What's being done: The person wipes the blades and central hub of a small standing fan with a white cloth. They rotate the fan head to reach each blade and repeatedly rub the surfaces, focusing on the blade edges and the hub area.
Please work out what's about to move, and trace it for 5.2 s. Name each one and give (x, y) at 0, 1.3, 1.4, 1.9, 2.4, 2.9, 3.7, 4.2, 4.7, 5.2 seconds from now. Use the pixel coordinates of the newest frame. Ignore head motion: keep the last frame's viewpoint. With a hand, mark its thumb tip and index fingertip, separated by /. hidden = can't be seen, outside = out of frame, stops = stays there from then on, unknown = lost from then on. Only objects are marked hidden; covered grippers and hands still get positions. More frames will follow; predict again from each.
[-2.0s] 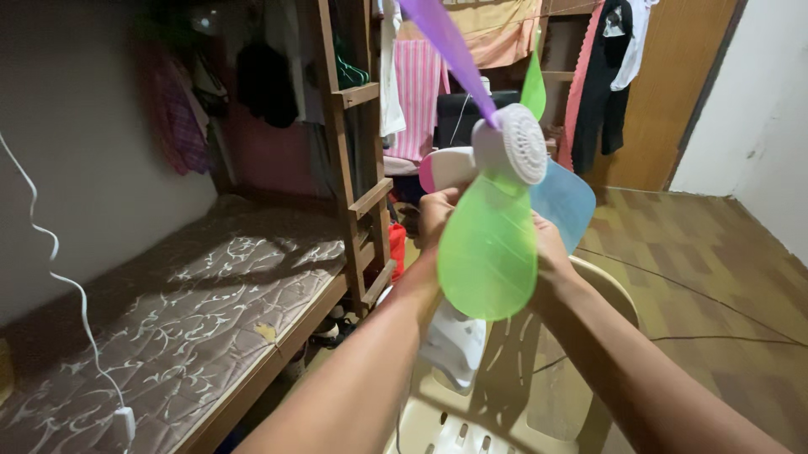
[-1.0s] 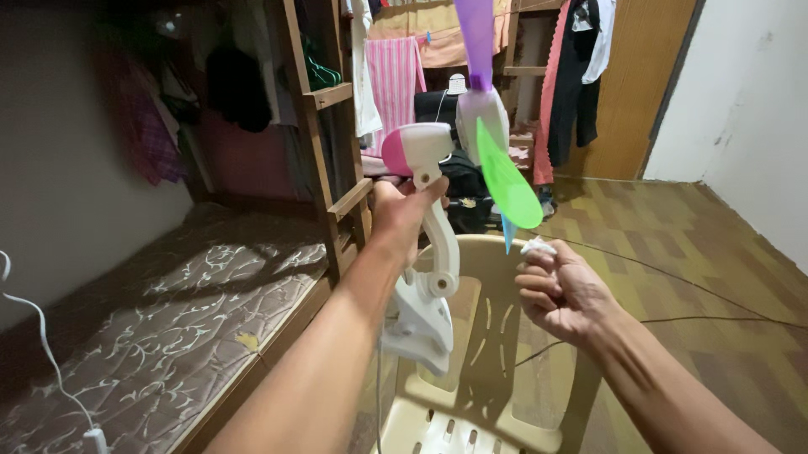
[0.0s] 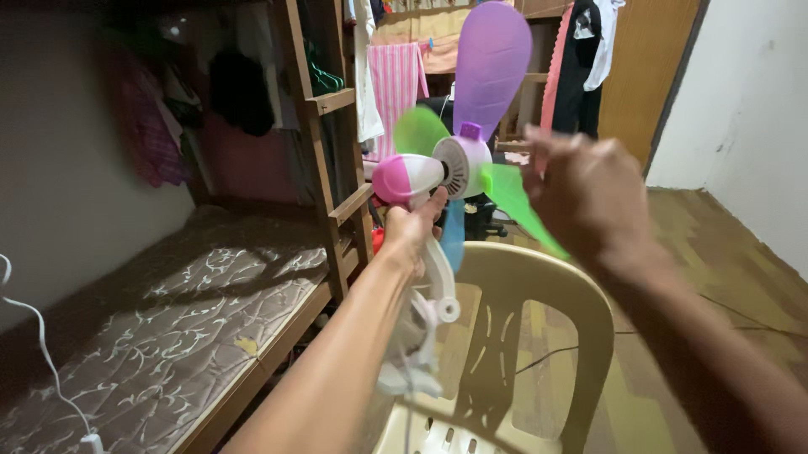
small clip fan with multicolored blades: (452, 174) (450, 179) (451, 180) (435, 197) (438, 195) (420, 187) (404, 175) (414, 180) (381, 193) (370, 185)
small white cloth: (535, 164) (501, 160) (507, 164) (472, 241) (477, 246) (468, 244) (458, 237) (449, 235) (450, 238) (465, 239)
left hand: (443, 191)/(438, 209) (454, 202)/(435, 205) (457, 202)/(442, 208) (428, 196)/(437, 208) (434, 196)/(441, 208) (416, 193)/(425, 209) (403, 183)/(411, 201) (414, 190)/(422, 204) (382, 204)/(394, 209) (374, 199)/(382, 200)
right hand: (531, 156)/(533, 158) (514, 159)/(492, 164) (512, 149)/(490, 159) (470, 247)/(455, 234) (470, 254)/(474, 254) (464, 254)/(460, 247) (462, 243)/(465, 231) (457, 242)/(457, 231) (452, 243)/(450, 235) (466, 247)/(467, 237)

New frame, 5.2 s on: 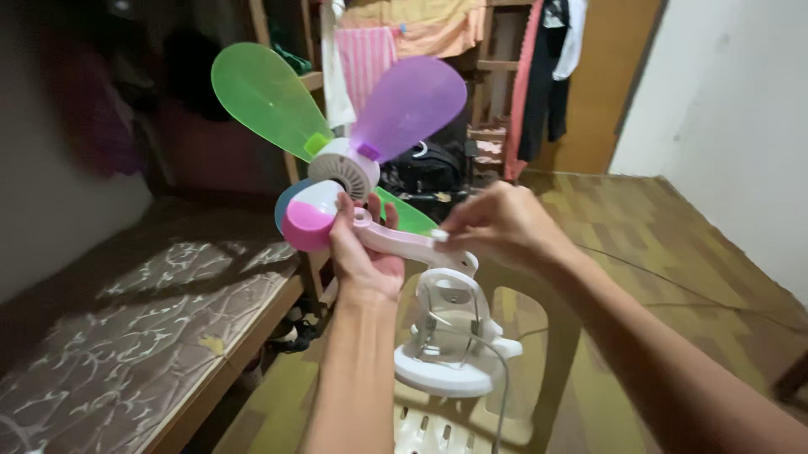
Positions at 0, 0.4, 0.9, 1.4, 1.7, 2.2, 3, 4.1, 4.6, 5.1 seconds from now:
small clip fan with multicolored blades: (341, 178) (352, 178) (383, 182) (397, 185) (406, 188) (390, 187) (397, 171) (393, 152) stops
small white cloth: (439, 235) (444, 243) (412, 242) (429, 247) (433, 252) (409, 250) (406, 228) (452, 246) (397, 230) (392, 226)
left hand: (344, 192)/(354, 194) (355, 194)/(364, 195) (379, 201)/(393, 202) (394, 205)/(407, 211) (403, 211)/(415, 216) (385, 208)/(400, 217) (388, 188)/(404, 195) (388, 165)/(398, 180) (381, 175)/(398, 191) (380, 174)/(402, 188)
right hand: (441, 244)/(442, 233) (450, 247)/(446, 236) (429, 244)/(431, 235) (447, 256)/(442, 242) (452, 260)/(447, 249) (432, 258)/(429, 246) (431, 237)/(422, 224) (459, 256)/(450, 240) (413, 240)/(408, 221) (413, 232)/(408, 216)

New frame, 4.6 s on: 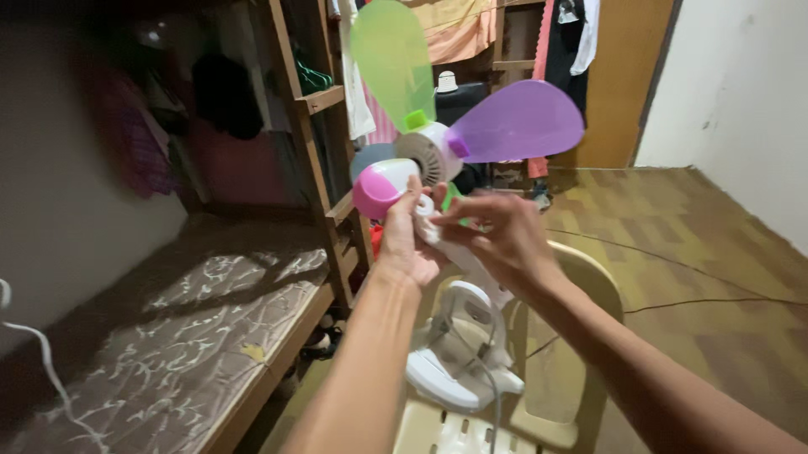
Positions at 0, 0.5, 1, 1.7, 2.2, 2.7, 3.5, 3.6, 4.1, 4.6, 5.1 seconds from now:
small clip fan with multicolored blades: (422, 160) (424, 160) (420, 158) (523, 155) (544, 154) (455, 159) (396, 172) (389, 169) (387, 172) (392, 177) (429, 192)
small white cloth: (431, 230) (426, 226) (452, 235) (567, 263) (541, 215) (446, 220) (395, 235) (393, 239) (452, 264) (451, 265) (433, 247)
left hand: (411, 178)/(427, 192) (410, 177)/(431, 189) (404, 172)/(417, 189) (509, 170)/(515, 185) (527, 165)/(542, 184) (439, 176)/(451, 192) (382, 186)/(395, 200) (379, 183)/(391, 197) (376, 186)/(386, 198) (391, 190)/(399, 202) (415, 207)/(427, 220)
right hand: (447, 238)/(441, 221) (446, 230)/(440, 215) (458, 244)/(458, 231) (587, 271)/(575, 250) (554, 225)/(548, 205) (465, 225)/(459, 210) (413, 238)/(413, 231) (414, 244)/(412, 231) (453, 270)/(444, 255) (461, 265)/(457, 255) (454, 257)/(452, 254)

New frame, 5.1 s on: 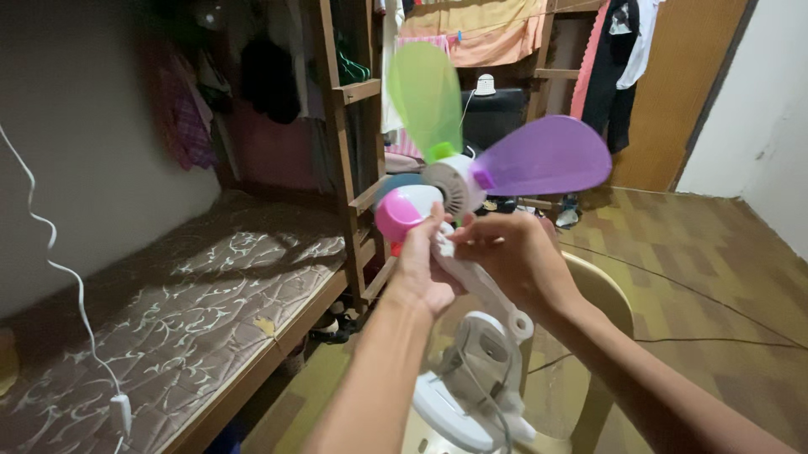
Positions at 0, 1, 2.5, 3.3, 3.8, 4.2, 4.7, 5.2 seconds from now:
small clip fan with multicolored blades: (447, 190) (435, 183) (444, 200) (414, 184) (431, 198) (416, 203) (436, 190) (443, 183)
small white cloth: (446, 243) (456, 259) (457, 279) (471, 265) (509, 227) (503, 213) (456, 224) (452, 226)
left hand: (432, 204)/(442, 218) (429, 197)/(433, 208) (442, 209)/(451, 224) (410, 191)/(418, 205) (464, 218)/(471, 224) (445, 225)/(467, 228) (427, 228)/(478, 227) (425, 221)/(481, 231)
right hand: (465, 256)/(463, 252) (466, 262)/(461, 252) (465, 286)/(457, 270) (483, 275)/(476, 263) (503, 236)/(491, 237) (507, 225)/(496, 224) (461, 230)/(461, 224) (466, 234)/(466, 219)

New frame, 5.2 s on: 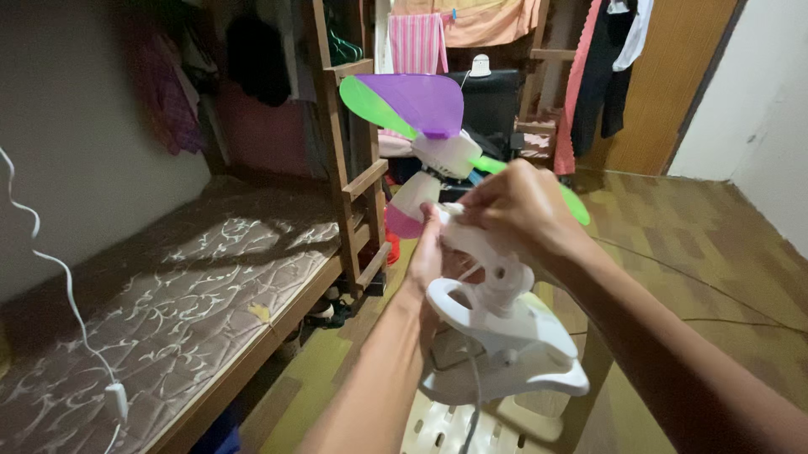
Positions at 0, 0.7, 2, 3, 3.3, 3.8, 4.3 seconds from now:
small clip fan with multicolored blades: (442, 165) (424, 144) (426, 169) (493, 164) (510, 176) (506, 154) (493, 145)
small white cloth: (452, 209) (472, 187) (486, 225) (511, 143) (510, 117) (513, 148) (539, 119)
left hand: (423, 204)/(480, 215) (411, 188)/(471, 198) (473, 197)/(471, 204) (498, 184)/(497, 207) (521, 192)/(517, 202) (520, 174)/(513, 176) (511, 178)/(513, 160)
right hand: (466, 217)/(466, 202) (480, 199)/(477, 197) (495, 234)/(497, 227) (530, 148)/(528, 137) (536, 127)/(532, 112) (526, 144)/(530, 139) (530, 124)/(532, 113)

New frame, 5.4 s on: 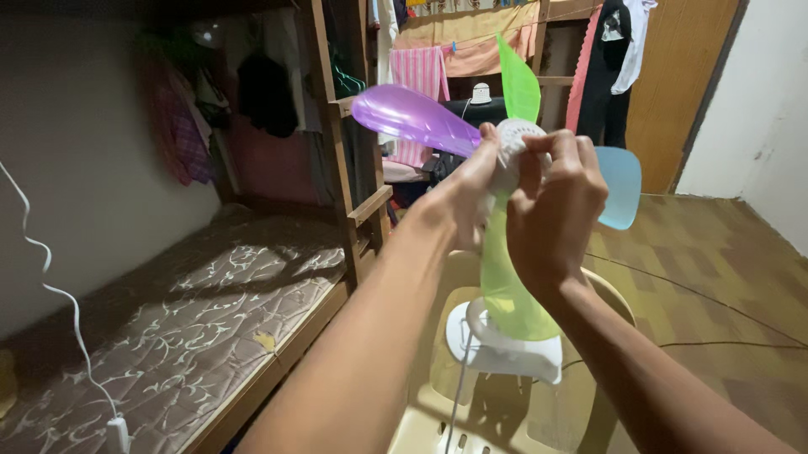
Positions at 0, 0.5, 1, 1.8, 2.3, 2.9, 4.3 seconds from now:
small clip fan with multicolored blades: (508, 170) (501, 172) (487, 192) (481, 199) (502, 217) (499, 203) (508, 218)
small white cloth: (511, 151) (491, 160) (493, 184) (486, 197) (499, 173) (473, 222) (513, 172)
left hand: (491, 121)/(547, 170) (459, 131)/(510, 158) (442, 156)/(500, 168) (434, 161)/(490, 173) (449, 180)/(502, 193) (444, 174)/(505, 183) (452, 174)/(502, 190)
right hand: (531, 155)/(531, 148) (512, 168)/(515, 159) (507, 185)/(512, 177) (510, 194)/(494, 188) (509, 170)/(496, 162) (501, 217)/(483, 209) (519, 168)/(515, 165)

